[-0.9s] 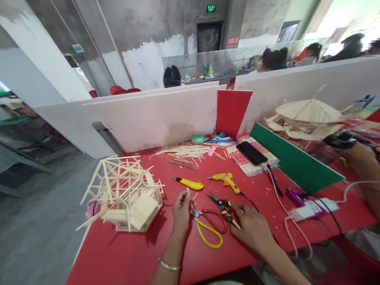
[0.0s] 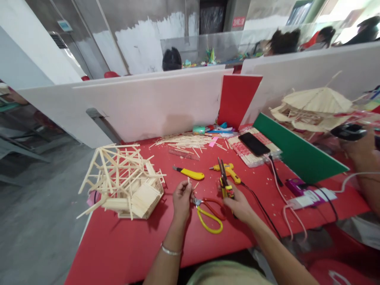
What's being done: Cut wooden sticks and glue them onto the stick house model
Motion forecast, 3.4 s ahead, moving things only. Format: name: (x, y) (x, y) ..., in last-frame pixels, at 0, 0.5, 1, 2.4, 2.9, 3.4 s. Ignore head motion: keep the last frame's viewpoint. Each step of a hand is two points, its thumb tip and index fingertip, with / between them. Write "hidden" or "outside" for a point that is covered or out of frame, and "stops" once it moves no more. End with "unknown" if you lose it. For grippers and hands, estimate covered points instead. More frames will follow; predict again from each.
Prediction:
black and yellow snips: (224, 181) (242, 174) (240, 163) (221, 175) hidden hidden
right hand: (224, 199)/(219, 187) (238, 185)/(236, 178) (237, 173)/(237, 169) (220, 188)/(216, 178) unknown

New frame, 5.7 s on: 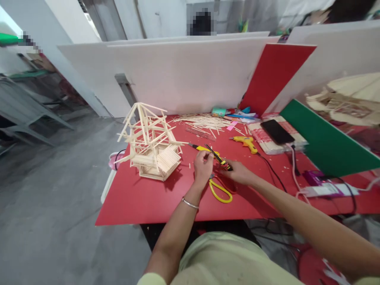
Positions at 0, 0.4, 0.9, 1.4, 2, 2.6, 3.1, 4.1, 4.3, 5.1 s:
black and yellow snips: (221, 162) (227, 159) (227, 157) (225, 157) (228, 157) (226, 152) stops
short wooden stick: (210, 153) (214, 148) (218, 146) (214, 144) (220, 138) hidden hidden hidden hidden (211, 140)
left hand: (212, 155)/(213, 157) (218, 147)/(218, 151) (221, 145)/(220, 150) (219, 143)/(217, 146) (229, 133)/(224, 142) (217, 139)/(218, 146) (216, 140)/(217, 147) unknown
right hand: (221, 171)/(217, 162) (224, 169)/(222, 162) (232, 170)/(229, 167) (230, 170)/(224, 165) (227, 166)/(224, 163) (225, 165)/(225, 163) (224, 165)/(224, 163) (224, 166)/(224, 163) (224, 166)/(225, 164) (224, 162)/(221, 160)

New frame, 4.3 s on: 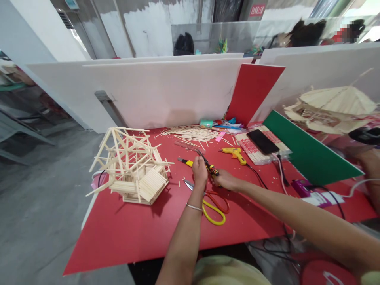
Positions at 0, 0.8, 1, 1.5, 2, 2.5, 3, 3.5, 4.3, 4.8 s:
black and yellow snips: (211, 169) (213, 166) (223, 166) (226, 178) stops
short wooden stick: hidden (199, 155) (201, 154) (204, 174) (202, 186) (193, 191) (193, 192) (187, 195) (148, 211) (142, 200)
right hand: (214, 183)/(215, 180) (214, 178)/(211, 175) (222, 176)/(222, 174) (216, 179)/(212, 173) (205, 179)/(203, 183) (195, 189)/(196, 198) (194, 191)/(195, 199) (190, 199)/(187, 197) (158, 216)/(153, 216) (151, 205)/(147, 202)

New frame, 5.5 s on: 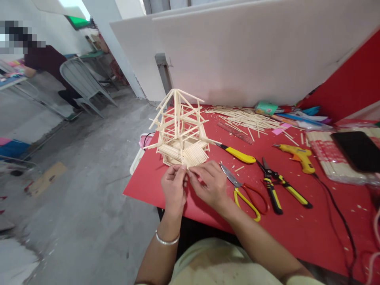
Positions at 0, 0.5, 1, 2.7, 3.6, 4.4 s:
short wooden stick: (186, 165) (187, 165) (187, 165) (188, 177) (187, 172) (185, 172)
yellow hot glue gun: (300, 154) (300, 154) (300, 154) (288, 149) (206, 145) (204, 146)
left hand: (184, 165)/(183, 172) (185, 166)/(185, 172) (185, 166)/(185, 173) (188, 183)/(189, 183) (187, 178)/(189, 178) (186, 179)/(188, 179)
right hand: (192, 175)/(190, 171) (192, 175)/(190, 170) (193, 176)/(189, 171) (284, 169)/(282, 166) (215, 155)/(214, 138) (215, 154)/(215, 141)

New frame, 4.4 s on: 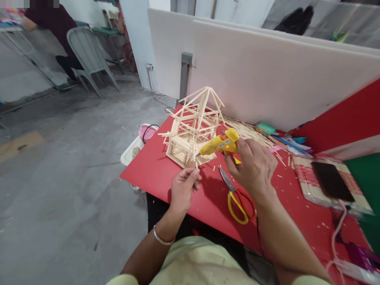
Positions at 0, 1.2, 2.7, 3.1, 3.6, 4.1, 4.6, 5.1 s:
short wooden stick: (197, 165) (197, 164) (200, 171) (199, 173) (201, 167) (197, 163) (197, 161) (197, 160)
yellow hot glue gun: (223, 143) (227, 148) (288, 190) stops
left hand: (198, 170)/(198, 172) (198, 170)/(197, 171) (201, 176)/(200, 178) (196, 177)/(201, 181) (194, 169)/(198, 174) (189, 168)/(193, 173) (187, 169)/(191, 174) (186, 170)/(190, 174)
right hand: (231, 153)/(234, 142) (235, 159)/(237, 147) (208, 183)/(207, 175) (204, 185)/(200, 179) (205, 175)/(206, 172) (201, 173)/(200, 170) (200, 171)/(199, 169) (200, 170)/(200, 167)

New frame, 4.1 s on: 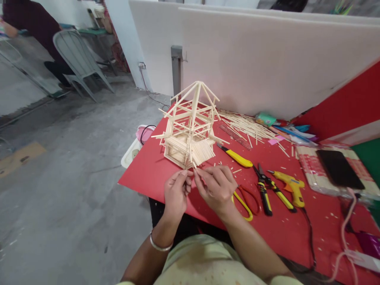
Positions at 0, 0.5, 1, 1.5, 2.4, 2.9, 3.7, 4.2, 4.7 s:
left hand: (186, 171)/(191, 175) (185, 172)/(189, 176) (184, 172)/(189, 176) (187, 166)/(191, 168) (191, 164)/(192, 166) (191, 165)/(192, 166) (191, 171)/(195, 159) (193, 173)/(195, 161) (194, 173)/(195, 161)
right hand: (199, 175)/(197, 172) (198, 173)/(197, 171) (198, 171)/(198, 168) (199, 170)/(200, 167) stops

